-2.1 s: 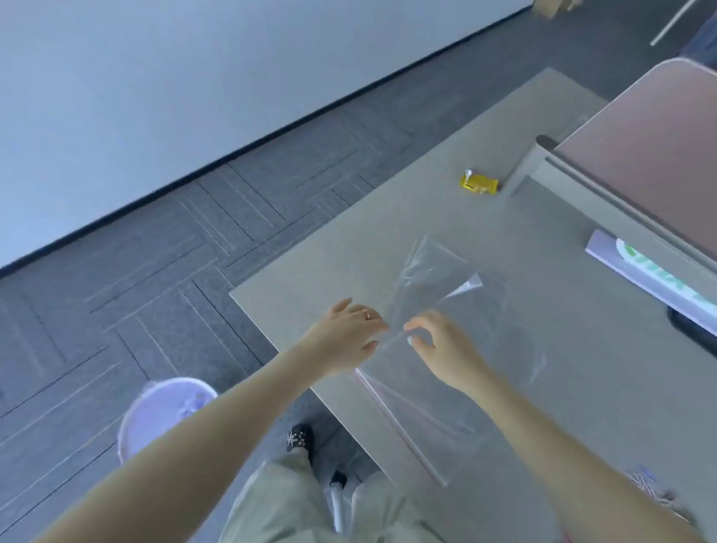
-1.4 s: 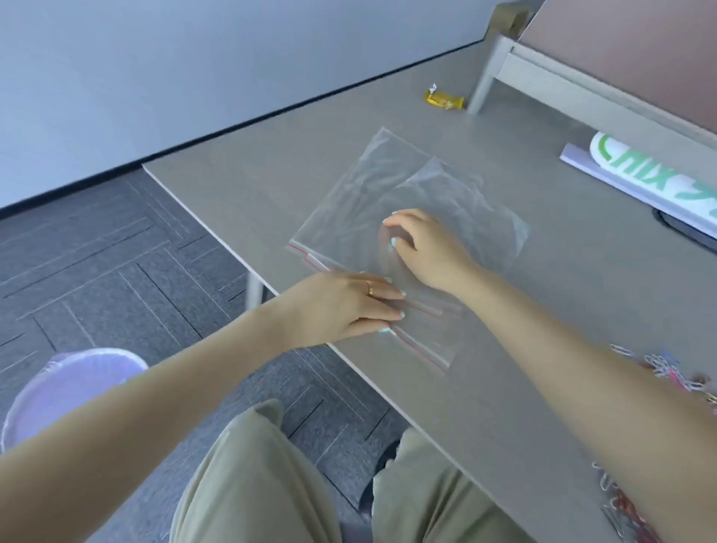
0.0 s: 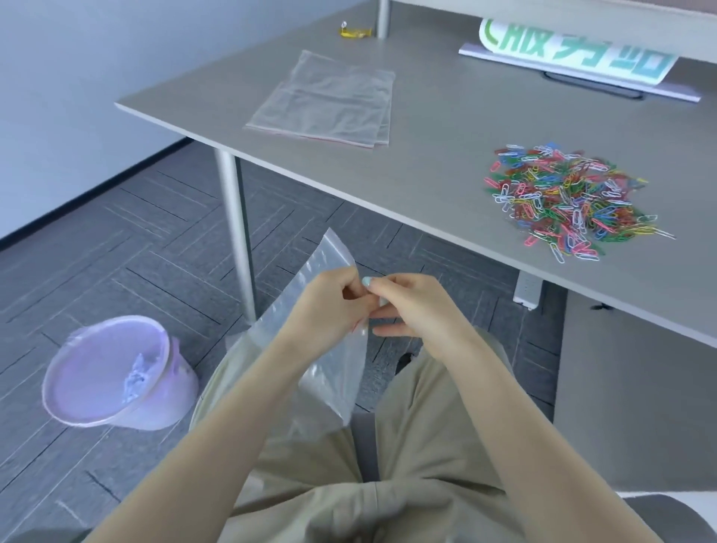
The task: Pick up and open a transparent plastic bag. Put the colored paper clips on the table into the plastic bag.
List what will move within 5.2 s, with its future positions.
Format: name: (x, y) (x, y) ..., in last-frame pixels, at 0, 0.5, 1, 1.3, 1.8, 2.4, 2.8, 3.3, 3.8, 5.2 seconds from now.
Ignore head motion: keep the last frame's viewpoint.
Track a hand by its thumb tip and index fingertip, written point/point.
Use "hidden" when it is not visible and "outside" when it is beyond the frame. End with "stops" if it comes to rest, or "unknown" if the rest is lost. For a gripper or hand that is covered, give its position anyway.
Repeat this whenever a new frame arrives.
transparent zip plastic bag: (314, 353) (315, 354) (332, 348) (338, 333) (356, 358) (382, 317) (395, 345) (438, 327) (468, 349) (537, 327)
pile of colored paper clips: (566, 199) (566, 199) (566, 199) (566, 199) (566, 199) (566, 199) (566, 199) (566, 199) (566, 199) (545, 202)
left hand: (378, 293)/(359, 308) (369, 281)/(348, 297) (339, 286)/(331, 296) (360, 268)/(356, 285) (372, 287)/(367, 306) (331, 262)/(322, 282) (375, 272)/(365, 290) (386, 270)/(377, 276) (499, 309)/(474, 285) (529, 300)/(535, 307)
right hand: (363, 280)/(360, 295) (358, 274)/(353, 282) (357, 286)/(359, 296) (374, 270)/(371, 280) (392, 280)/(394, 296) (441, 301)/(444, 302) (402, 280)/(384, 274) (445, 338)/(446, 288) (503, 309)/(484, 308) (604, 264)/(585, 234)

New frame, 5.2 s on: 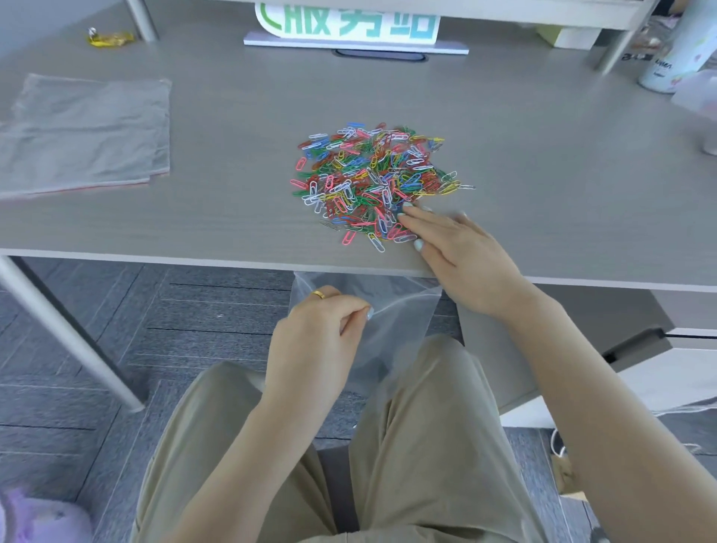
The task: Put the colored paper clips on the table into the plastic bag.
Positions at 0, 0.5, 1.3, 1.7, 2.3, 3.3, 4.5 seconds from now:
transparent zip plastic bag: (379, 330) (386, 354) (393, 344) (397, 346) (392, 334) (410, 350) (404, 339)
pile of colored paper clips: (372, 181) (375, 180) (379, 175) (379, 177) (379, 173) (385, 173) (391, 163)
left hand: (363, 304)/(373, 308) (371, 302)/(378, 311) (371, 298)/(381, 293) (372, 314)/(372, 329) (359, 302)/(361, 316) (380, 295)/(382, 310) (370, 294)/(382, 298)
right hand: (421, 237)/(399, 212) (417, 288)/(372, 252) (397, 251)/(348, 258) (382, 229)/(333, 226) (385, 240)/(342, 255) (424, 220)/(386, 210) (368, 246)/(334, 279)

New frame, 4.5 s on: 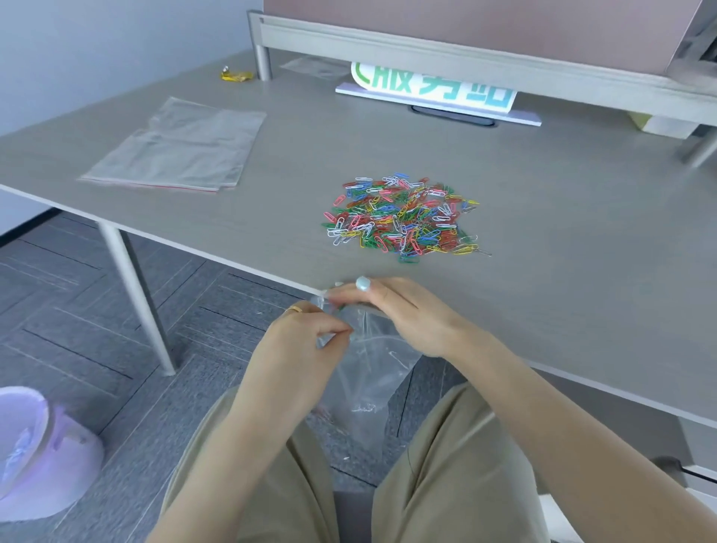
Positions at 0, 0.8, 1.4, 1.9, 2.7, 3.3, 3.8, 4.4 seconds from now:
transparent zip plastic bag: (367, 375) (385, 365) (391, 364) (394, 368) (406, 380) (394, 372) (385, 382) (374, 384)
pile of colored paper clips: (400, 217) (389, 218) (382, 231) (384, 230) (383, 238) (380, 235) (379, 239) (379, 228)
left hand: (348, 326)/(360, 332) (365, 323)/(373, 327) (366, 322)/(380, 334) (370, 327)/(377, 333) (386, 338)/(390, 345) (370, 341)/(375, 343) (367, 330)/(373, 335) (360, 329)/(365, 334)
right hand: (353, 283)/(325, 304) (409, 242)/(403, 224) (456, 191)/(451, 193) (414, 239)/(398, 229) (434, 311)/(431, 276) (429, 285)/(424, 255) (416, 324)/(395, 280) (388, 324)/(363, 281)

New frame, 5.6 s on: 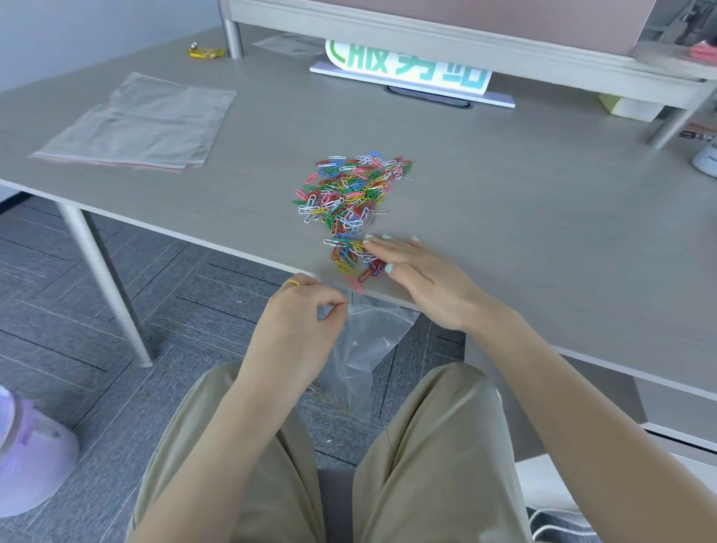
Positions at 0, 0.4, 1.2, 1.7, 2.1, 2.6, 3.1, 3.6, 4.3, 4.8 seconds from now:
transparent zip plastic bag: (361, 349) (356, 351) (334, 339) (344, 343) (344, 348) (344, 338) (336, 317) (332, 320) (335, 325) (337, 338)
pile of colored paper clips: (350, 202) (350, 206) (345, 197) (346, 194) (348, 192) (346, 194) (339, 200) (334, 205) (341, 232) (346, 235)
left hand: (344, 296)/(347, 303) (337, 299)/(344, 303) (312, 295)/(321, 301) (325, 296)/(336, 298) (329, 295)/(340, 299) (324, 298)/(332, 305) (313, 295)/(327, 297) (307, 285)/(321, 290) (311, 293)/(321, 296) (311, 294)/(319, 299)
right hand: (392, 262)/(364, 241) (405, 274)/(388, 241) (341, 262)/(311, 253) (360, 281)/(322, 279) (363, 278)/(325, 275) (393, 172)/(388, 174) (362, 143)/(359, 140) (307, 163)/(286, 168) (305, 206)/(297, 236) (316, 217)/(299, 238)

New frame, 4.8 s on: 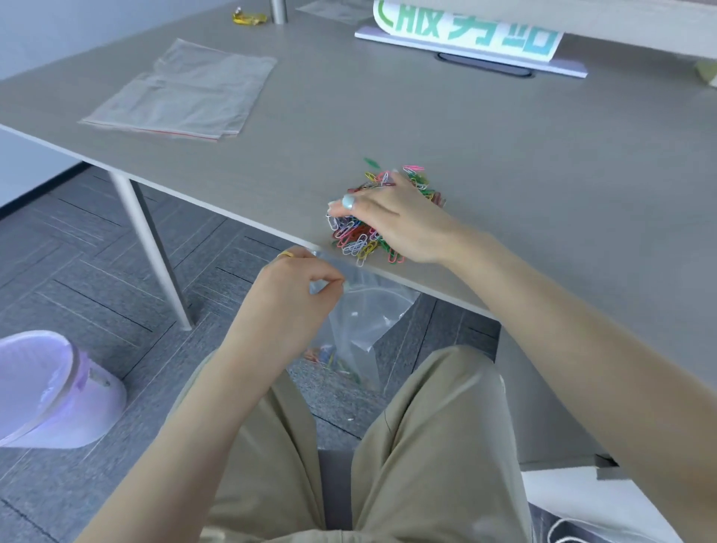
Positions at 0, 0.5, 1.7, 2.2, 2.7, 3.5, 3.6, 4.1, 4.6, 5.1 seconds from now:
transparent zip plastic bag: (361, 325) (357, 328) (366, 340) (367, 346) (367, 343) (356, 337) (356, 340) (354, 344) (346, 343) (363, 338)
left hand: (336, 277)/(345, 282) (338, 274)/(348, 282) (360, 277)/(370, 281) (362, 281)/(373, 288) (363, 281)/(372, 286) (350, 278)/(362, 284) (352, 279)/(363, 284) (347, 277)/(357, 284) (348, 273)/(361, 275) (358, 278)/(368, 286)
right hand: (348, 194)/(329, 215) (361, 208)/(336, 231) (424, 251)/(389, 247) (430, 284)/(403, 251) (427, 266)/(409, 232) (402, 280)/(363, 252) (399, 283)/(355, 256) (378, 238)/(346, 215) (379, 274)/(342, 257) (443, 230)/(428, 210)

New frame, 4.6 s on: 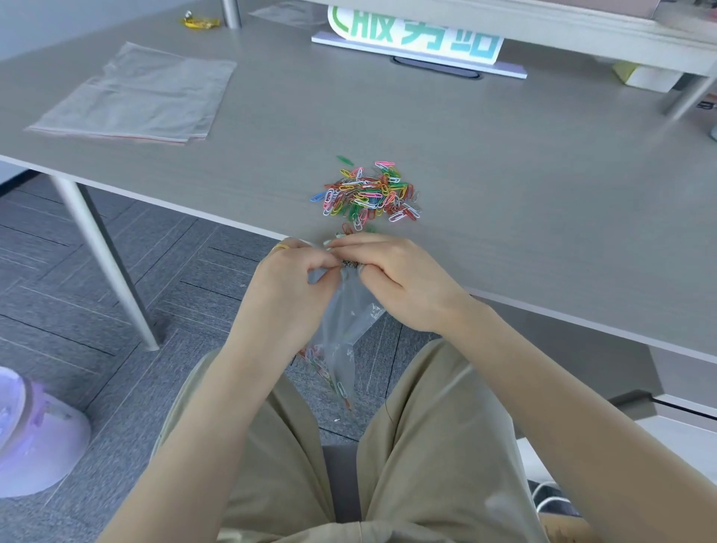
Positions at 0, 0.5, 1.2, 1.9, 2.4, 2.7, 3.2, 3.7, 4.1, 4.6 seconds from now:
transparent zip plastic bag: (342, 330) (357, 324) (351, 332) (339, 320) (340, 318) (342, 319) (353, 324) (356, 326) (364, 331) (358, 328)
pile of colored paper clips: (367, 196) (364, 197) (364, 195) (350, 200) (360, 207) (364, 215) (370, 215) (374, 219) (373, 219) (367, 222)
left hand: (337, 263)/(350, 264) (348, 267)/(357, 274) (346, 271)/(358, 276) (324, 269)/(339, 274) (325, 266)/(337, 272) (329, 267)/(339, 274) (345, 267)/(356, 272) (351, 268)/(362, 274) (360, 269)/(373, 273) (351, 271)/(360, 276)
right hand: (367, 261)/(328, 250) (420, 218)/(404, 201) (386, 270)/(343, 249) (321, 163)/(318, 157) (326, 216)/(308, 213) (329, 231)/(315, 232) (356, 220)/(329, 247) (431, 207)/(393, 218) (408, 234)/(376, 241) (351, 209)/(323, 214)

